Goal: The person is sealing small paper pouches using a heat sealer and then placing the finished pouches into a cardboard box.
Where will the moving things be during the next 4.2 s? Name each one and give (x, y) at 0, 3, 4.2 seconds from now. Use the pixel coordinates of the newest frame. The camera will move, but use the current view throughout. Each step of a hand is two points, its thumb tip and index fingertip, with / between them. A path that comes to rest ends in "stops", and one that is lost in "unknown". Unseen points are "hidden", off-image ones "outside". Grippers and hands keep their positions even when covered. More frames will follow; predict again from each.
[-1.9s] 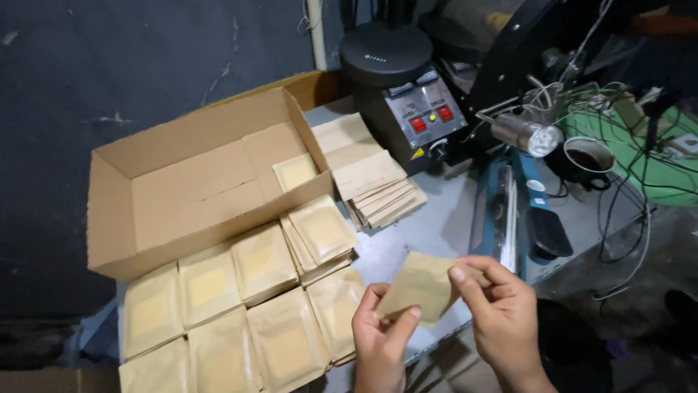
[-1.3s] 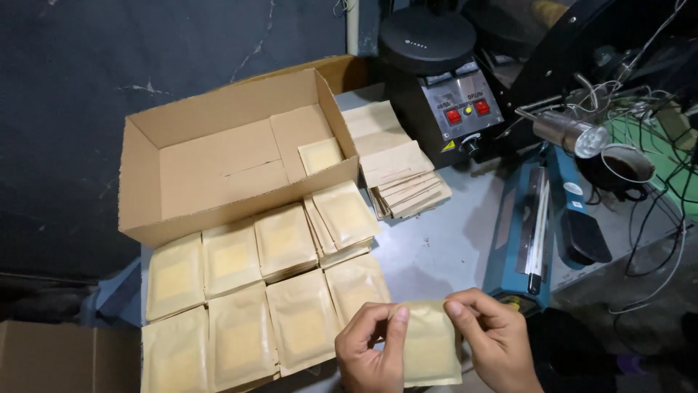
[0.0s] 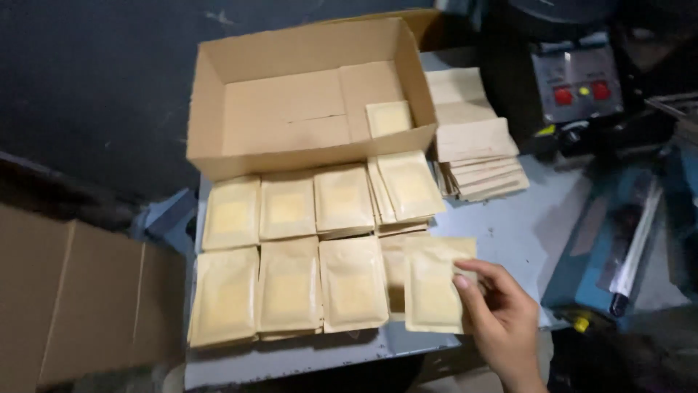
tan paper pouch: (438, 285) (402, 268) (402, 268)
left hand: (421, 342)/(420, 354) (322, 340)/(328, 345) (377, 138)/(373, 103)
right hand: (461, 278)/(456, 267) (492, 371)/(464, 380) (451, 246)/(453, 238)

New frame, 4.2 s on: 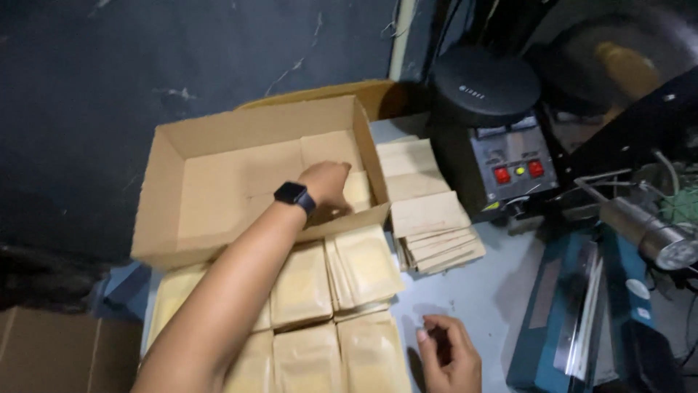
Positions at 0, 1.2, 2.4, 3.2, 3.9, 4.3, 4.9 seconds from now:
tan paper pouch: (356, 192) (371, 300) (497, 350) (538, 310) stops
teal heat sealer arm with black handle: (654, 355) (654, 355) (654, 355) (654, 355) (624, 368) (605, 370) (597, 369)
left hand: (348, 214)/(344, 180) (348, 294)/(338, 293) (457, 321)/(473, 331) (518, 296)/(504, 266) (518, 295)/(504, 264) (522, 296)/(504, 267) (524, 296)/(503, 267)
right hand: (423, 331)/(424, 323) (449, 338)/(428, 325) outside/(628, 392) outside (601, 306)/(608, 315) (582, 321)/(595, 313) (578, 324)/(586, 318)

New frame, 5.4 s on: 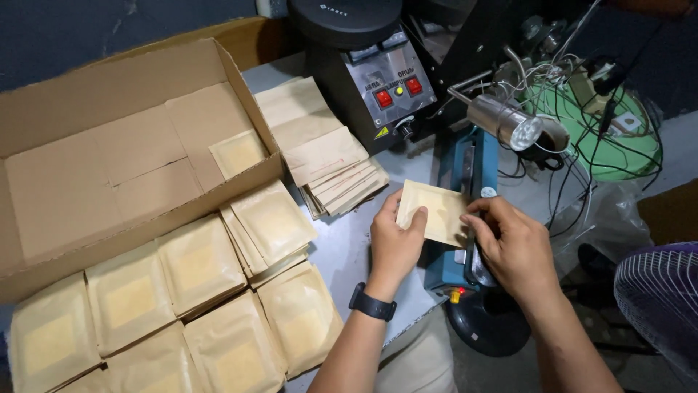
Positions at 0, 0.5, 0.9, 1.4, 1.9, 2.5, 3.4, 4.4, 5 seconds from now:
teal heat sealer arm with black handle: (483, 250) (483, 251) (483, 251) (482, 251) (501, 246) (511, 241) (505, 243) (491, 252) (487, 254)
left hand: (419, 208)/(406, 191) (417, 208)/(405, 194) (418, 209)/(405, 194) (423, 211)/(410, 193) (418, 211)/(405, 195) (408, 223)/(422, 204) (433, 221)/(426, 195) (431, 221)/(428, 194) (427, 215)/(409, 186)
right hand: (467, 215)/(468, 208) (474, 213)/(471, 206) (475, 214)/(471, 209) (473, 218)/(474, 209) (498, 197)/(507, 191) (497, 188)/(514, 177) (483, 200)/(495, 191) (473, 218)/(477, 210) (474, 213)/(471, 203)

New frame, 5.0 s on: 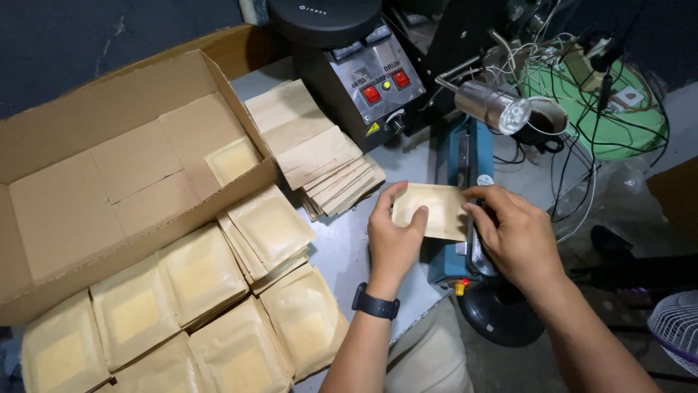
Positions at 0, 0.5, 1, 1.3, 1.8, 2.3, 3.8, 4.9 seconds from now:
tan paper pouch: (432, 211) (433, 213) (432, 213) (432, 212) (431, 212) (425, 208) (301, 338) (322, 350)
teal heat sealer arm with black handle: (484, 243) (484, 245) (483, 244) (484, 245) (484, 242) (513, 220) stops
left hand: (421, 209)/(402, 181) (419, 209)/(400, 184) (418, 208)/(399, 186) (417, 209)/(399, 185) (418, 211)/(396, 183) (406, 223)/(385, 198) (268, 316)/(282, 329) (292, 317)/(298, 334)
right hand: (468, 203)/(464, 193) (472, 206)/(466, 195) (472, 205)/(466, 196) (474, 204)/(467, 196) (477, 200)/(472, 191) (544, 193)/(542, 195) (322, 304)/(333, 272) (345, 290)/(368, 327)

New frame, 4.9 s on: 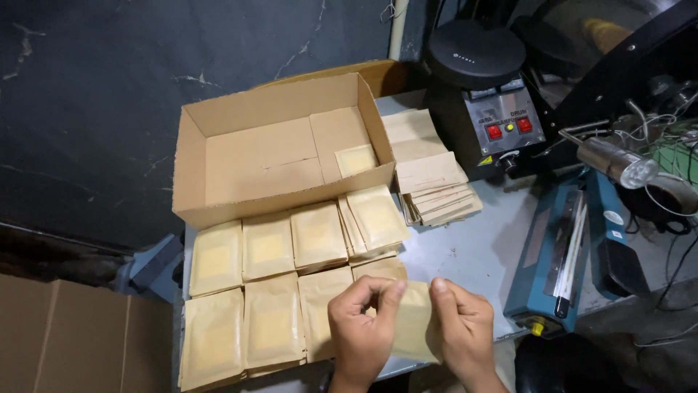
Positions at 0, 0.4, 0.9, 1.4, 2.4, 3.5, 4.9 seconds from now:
tan paper pouch: (412, 321) (402, 318) (417, 296) (385, 303) (403, 293) (389, 300) (389, 298)
left hand: (400, 282)/(400, 297) (377, 274)/(384, 289) (324, 276)/(322, 265) (330, 277)/(329, 273) (388, 295)/(388, 295) (319, 279)/(315, 273) (348, 173)/(341, 155)
right hand: (440, 282)/(452, 320) (420, 285)/(432, 320) (430, 284)/(434, 266) (397, 295)/(408, 270) (412, 301)/(420, 282) (397, 300)/(399, 281) (408, 315)/(409, 297)

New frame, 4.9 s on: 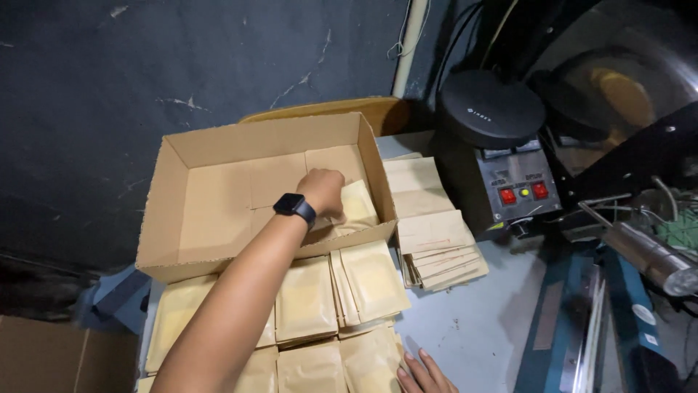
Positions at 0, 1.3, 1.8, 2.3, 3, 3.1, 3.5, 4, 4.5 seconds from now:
tan paper pouch: (356, 207) (430, 355) (513, 333) (539, 326) stops
teal heat sealer arm with black handle: (658, 377) (658, 377) (658, 377) (658, 377) outside outside outside stops
left hand: (340, 221)/(334, 200) (406, 336)/(398, 368) (490, 330)/(490, 309) (522, 316)/(513, 291) (526, 317)/(515, 292) (524, 318)/(509, 294) (526, 319)/(510, 294) (525, 304)/(509, 288) (496, 306)/(499, 280)
right hand: (396, 385)/(398, 364) (487, 336)/(465, 355) outside outside/(696, 354) (604, 333)/(609, 327) (596, 339)/(613, 326) (588, 341)/(604, 333) (602, 341)/(627, 336) (623, 354)/(625, 332)

